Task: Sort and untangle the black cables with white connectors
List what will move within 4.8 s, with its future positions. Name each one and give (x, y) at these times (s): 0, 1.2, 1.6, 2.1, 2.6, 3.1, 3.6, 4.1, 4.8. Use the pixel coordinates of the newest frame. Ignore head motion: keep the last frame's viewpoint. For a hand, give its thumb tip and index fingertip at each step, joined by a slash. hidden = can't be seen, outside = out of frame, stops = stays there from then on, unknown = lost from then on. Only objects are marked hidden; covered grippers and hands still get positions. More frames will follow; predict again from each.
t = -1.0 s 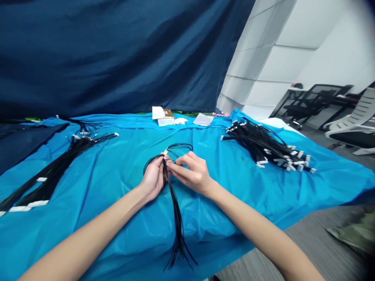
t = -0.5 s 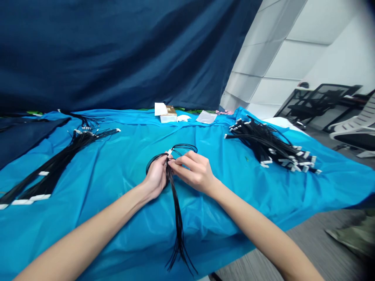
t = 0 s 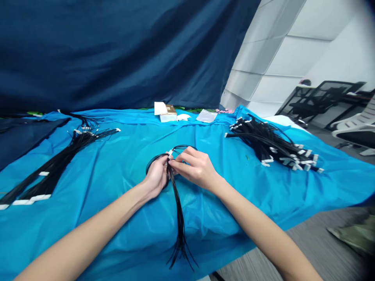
right hand: (173, 166)/(170, 164) (175, 163)/(174, 165) (176, 164)/(173, 161) (180, 162)/(178, 164) (179, 167)/(174, 168) (181, 164)/(182, 165) (181, 161)/(182, 163) (231, 124)/(227, 125) (186, 157)/(184, 156)

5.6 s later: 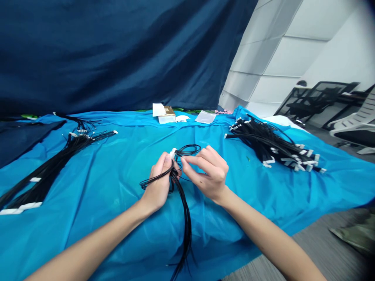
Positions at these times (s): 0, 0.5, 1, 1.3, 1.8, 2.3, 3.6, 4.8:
left hand: (173, 157)/(177, 170) (176, 158)/(178, 170) (177, 158)/(179, 169) (174, 155)/(174, 158) (175, 157)/(175, 159) (177, 160)/(178, 160) (170, 152)/(171, 162) (168, 154)/(174, 168)
right hand: (183, 161)/(183, 164) (185, 160)/(182, 162) (183, 161)/(181, 162) (180, 169)/(175, 166) (176, 172)/(174, 172) (177, 173)/(175, 172) (215, 139)/(197, 131) (185, 159)/(187, 171)

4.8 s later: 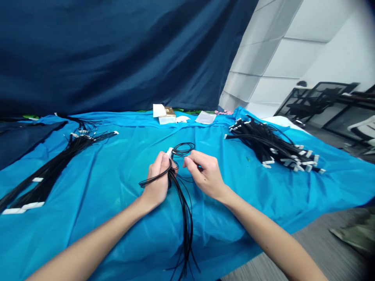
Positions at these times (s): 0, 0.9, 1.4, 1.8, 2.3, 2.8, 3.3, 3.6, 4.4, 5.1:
black cable bundle with white connector: (173, 176) (174, 177) (174, 177) (174, 177) (174, 177) (174, 177) (175, 178) (176, 178) (167, 169) (167, 168)
left hand: (169, 155)/(174, 169) (169, 156)/(174, 169) (169, 156)/(174, 168) (170, 155)/(174, 168) (170, 155)/(174, 168) (170, 156)/(174, 166) (171, 157)/(174, 167) (172, 158)/(175, 167) (161, 145)/(162, 155) (160, 145)/(164, 152)
right hand: (186, 159)/(187, 171) (185, 161)/(189, 175) (187, 155)/(187, 174) (185, 160)/(183, 163) (187, 161)/(186, 168) (186, 159)/(186, 169) (185, 158)/(185, 170) (184, 159)/(184, 171) (178, 176)/(178, 173) (184, 162)/(181, 158)

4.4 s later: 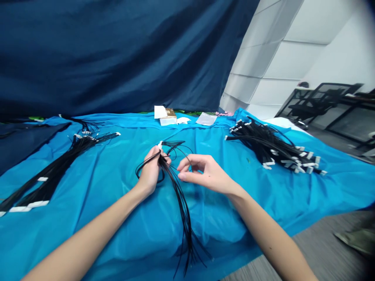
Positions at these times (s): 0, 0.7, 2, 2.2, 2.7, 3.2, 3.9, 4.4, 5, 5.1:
black cable bundle with white connector: (168, 169) (167, 168) (171, 175) (172, 176) (173, 176) (172, 174) (172, 174) (173, 174) (174, 176) (175, 177)
left hand: (162, 146)/(163, 155) (161, 146)/(165, 153) (169, 156)/(172, 157) (169, 157)/(172, 157) (171, 158)/(174, 158) (170, 156)/(175, 159) (170, 153)/(176, 163) (169, 153)/(175, 164) (172, 155)/(178, 164) (173, 156)/(179, 165)
right hand: (178, 176)/(178, 173) (184, 163)/(181, 159) (178, 170)/(173, 171) (177, 170)/(172, 172) (176, 171)/(173, 170) (189, 158)/(185, 157) (192, 159)/(187, 157) (186, 162)/(183, 163) stops

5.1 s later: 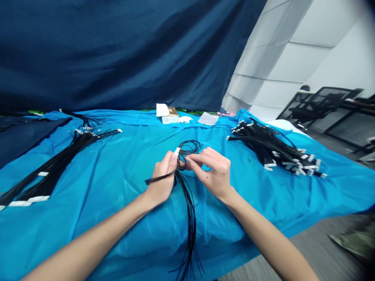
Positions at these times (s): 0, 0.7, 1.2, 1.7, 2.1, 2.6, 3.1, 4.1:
black cable bundle with white connector: (179, 175) (176, 172) (174, 169) (175, 170) (176, 171) (175, 171) (178, 174) (168, 167)
left hand: (177, 154)/(183, 164) (175, 150)/(178, 154) (172, 147)/(173, 153) (173, 148)/(177, 159) (172, 149)/(179, 158) (171, 150)/(178, 159) (175, 154)/(180, 163) (167, 148)/(173, 150)
right hand: (189, 160)/(187, 160) (185, 166)/(177, 162) (189, 162)/(182, 161) (219, 140)/(214, 133) (194, 156)/(191, 162) (192, 157)/(190, 164) (189, 159)/(185, 161) (191, 159)/(184, 158)

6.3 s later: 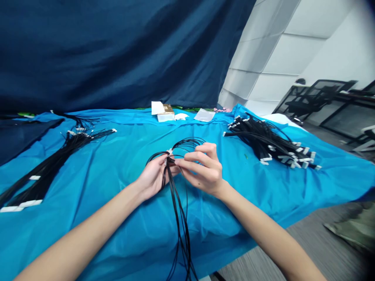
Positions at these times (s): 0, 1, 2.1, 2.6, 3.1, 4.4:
left hand: (170, 156)/(175, 157) (170, 150)/(170, 157) (171, 151)/(173, 159) (173, 153)/(176, 162) (168, 148)/(169, 152) (165, 148)/(171, 155)
right hand: (180, 166)/(177, 165) (186, 156)/(184, 158) (184, 158)/(184, 160) (183, 159)/(181, 161) (177, 172)/(171, 169) (189, 154)/(189, 160)

